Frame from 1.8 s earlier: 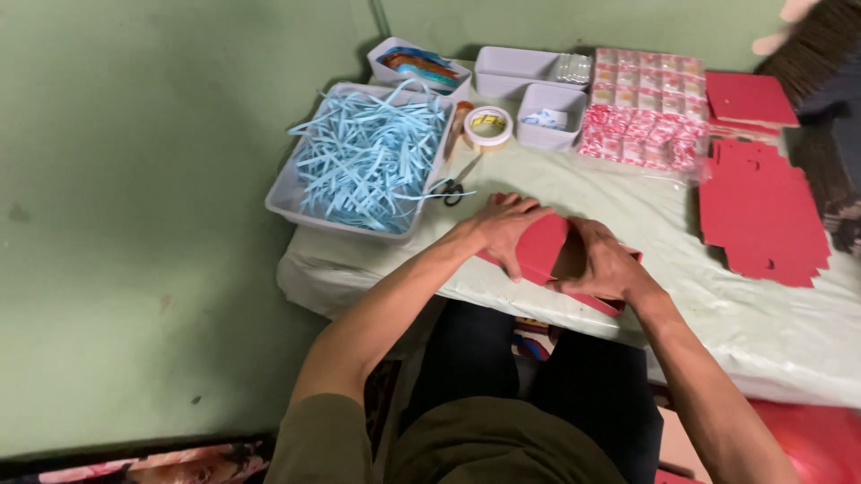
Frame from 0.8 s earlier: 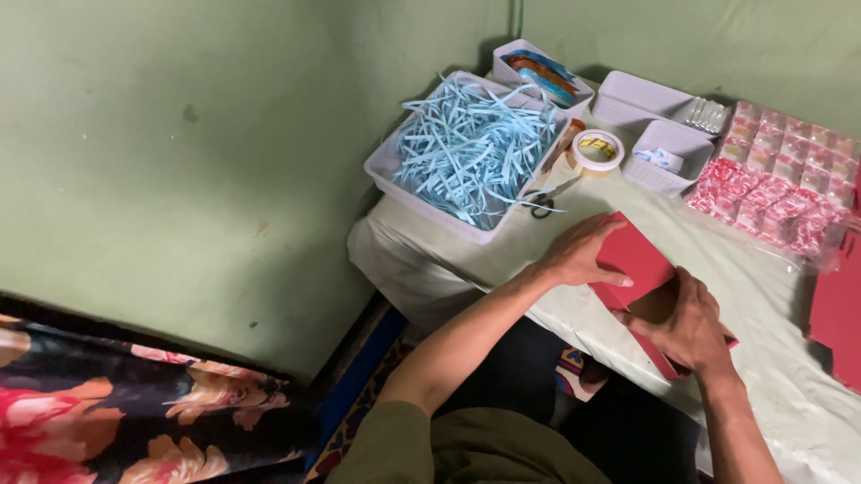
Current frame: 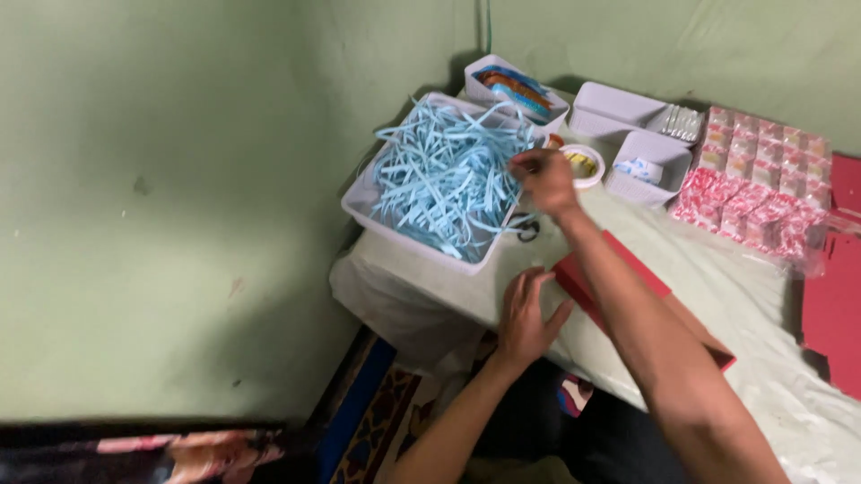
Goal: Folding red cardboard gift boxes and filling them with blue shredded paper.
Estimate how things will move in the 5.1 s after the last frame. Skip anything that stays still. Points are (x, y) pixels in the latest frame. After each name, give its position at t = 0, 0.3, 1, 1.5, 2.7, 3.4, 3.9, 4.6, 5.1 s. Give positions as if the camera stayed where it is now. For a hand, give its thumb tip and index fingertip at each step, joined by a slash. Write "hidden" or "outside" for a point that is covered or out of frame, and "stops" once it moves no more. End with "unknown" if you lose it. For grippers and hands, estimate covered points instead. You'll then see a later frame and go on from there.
bunch of light blue paper strips: hidden (488, 158) (492, 124) (513, 131) (500, 184) (472, 198) (461, 232) (522, 246) (558, 260)
left hand: (573, 302)/(553, 277) (573, 301)/(557, 278) (543, 301)/(535, 284) (481, 178)/(442, 136) (488, 176)/(503, 170) (484, 197)/(482, 189) (448, 219)/(463, 221) (508, 273)/(527, 211) (591, 270)/(582, 264)
right hand: (508, 169)/(510, 160) (486, 154)/(489, 142) (530, 89)/(517, 80) (547, 95)/(537, 89) (519, 200)/(513, 189) (503, 231)/(491, 226) (508, 284)/(516, 266) (534, 242)/(536, 232) (568, 252)/(563, 228)

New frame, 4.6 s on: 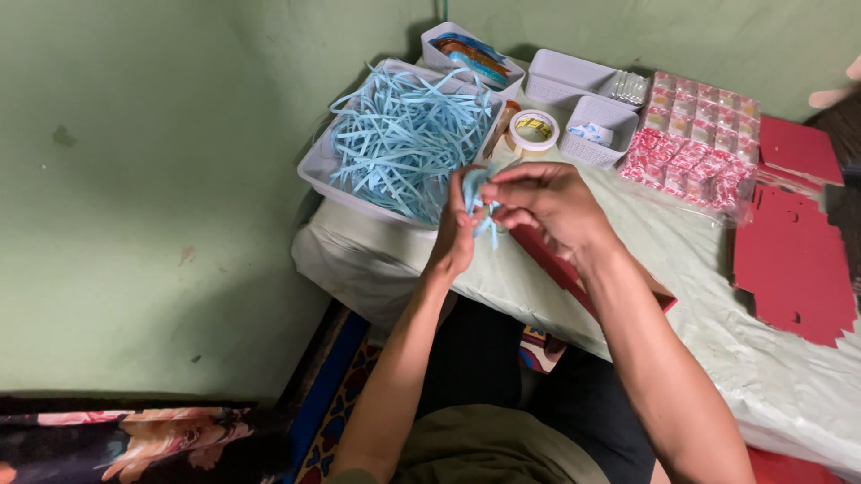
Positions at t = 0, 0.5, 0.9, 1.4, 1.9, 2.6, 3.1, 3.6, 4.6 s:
bunch of light blue paper strips: (478, 198) (513, 211) (567, 225) (636, 254) (647, 273) (616, 283) (626, 288) (626, 293) (619, 292)
left hand: (463, 221)/(483, 167) (544, 220)/(536, 216) (578, 229)/(575, 246) (647, 262)/(649, 269) (668, 304)/(634, 256) (604, 290)/(609, 279) (599, 291)/(595, 287) (611, 287)/(612, 282) (597, 295)/(602, 293)
right hand: (488, 191)/(490, 183) (521, 202)/(517, 180) (576, 209)/(576, 198) (616, 271)/(634, 244) (639, 272)/(647, 255) (611, 292)/(614, 261) (621, 313)/(637, 267) (639, 311)/(642, 300) (638, 305)/(628, 294)

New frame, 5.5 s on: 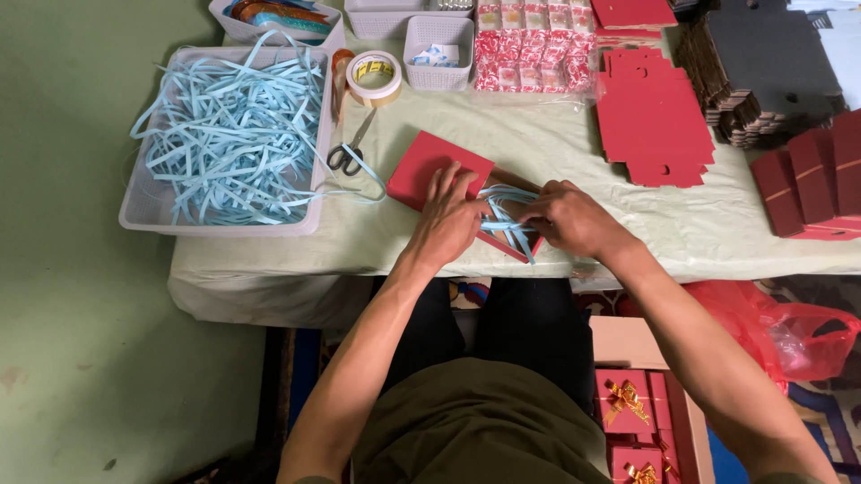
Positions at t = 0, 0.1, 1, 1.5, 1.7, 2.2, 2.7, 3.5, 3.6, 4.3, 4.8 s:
left hand: (477, 218)/(486, 216) (477, 217)/(484, 215) (524, 242)/(518, 243) (503, 231)/(494, 233) (502, 230)/(491, 237) (521, 233)/(519, 231) (519, 239)/(515, 242) (516, 240)/(506, 250) (518, 242)/(500, 252) (512, 232)/(512, 223) (509, 242)/(506, 239)
right hand: (533, 228)/(524, 223) (538, 230)/(527, 226) (537, 234)/(526, 229) (537, 240)/(526, 232) (535, 240)/(525, 235) (535, 242)/(527, 242) (543, 240)/(532, 231) (537, 252)/(529, 240) (534, 260)/(524, 241) (513, 253)/(516, 245) (515, 255)/(513, 252)

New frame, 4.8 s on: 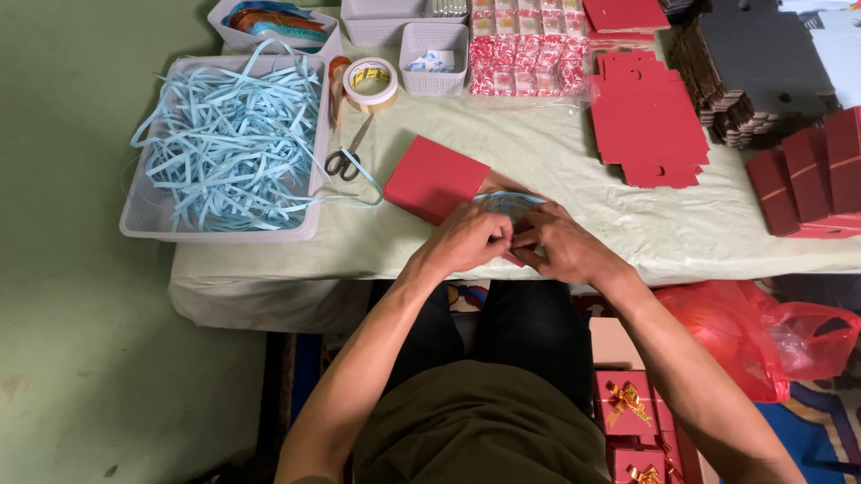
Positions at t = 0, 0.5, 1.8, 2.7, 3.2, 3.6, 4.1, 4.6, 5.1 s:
bunch of light blue paper strips: (511, 207) (518, 219) (511, 221) (507, 222) (505, 219) (475, 228) stops
left hand: (506, 245)/(504, 242) (506, 237)/(511, 237) (502, 194)/(496, 187) (495, 198)/(493, 194) (497, 190)/(498, 190) (484, 193)/(482, 178) (486, 234)/(422, 197) (445, 215)/(426, 175) (440, 213)/(430, 173)
right hand: (513, 257)/(510, 255) (524, 240)/(525, 228) (529, 216)/(531, 207) (533, 203)/(530, 199) (526, 209)/(527, 198) (518, 227)/(517, 219) (537, 213)/(540, 201) (499, 258)/(511, 204) (495, 284)/(495, 175)

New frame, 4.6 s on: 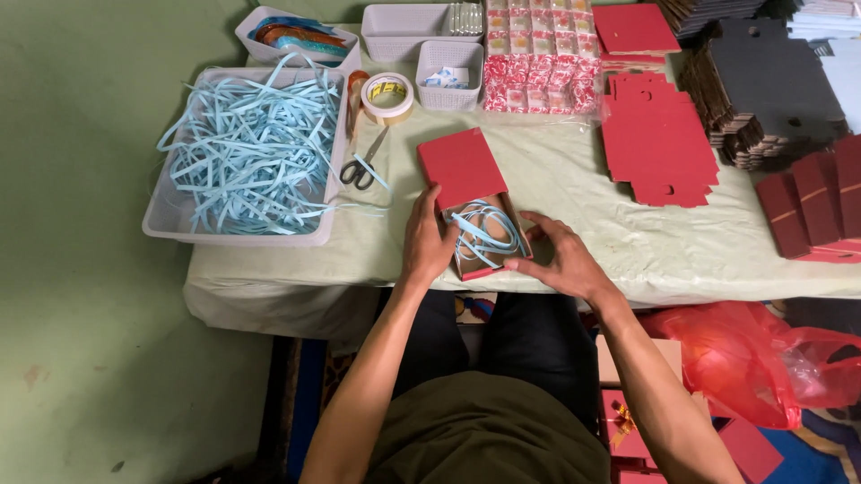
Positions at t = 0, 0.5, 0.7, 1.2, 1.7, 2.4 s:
left hand: (456, 225)/(438, 185) (451, 223)/(443, 184) (451, 221)/(443, 183) (445, 215)/(444, 185) (441, 214)/(438, 187) (439, 210)/(435, 184)
right hand: (509, 268)/(522, 216) (504, 294)/(506, 187) (501, 288)/(505, 192) (501, 287)/(503, 194) (500, 288)/(504, 195) (499, 266)/(512, 193)

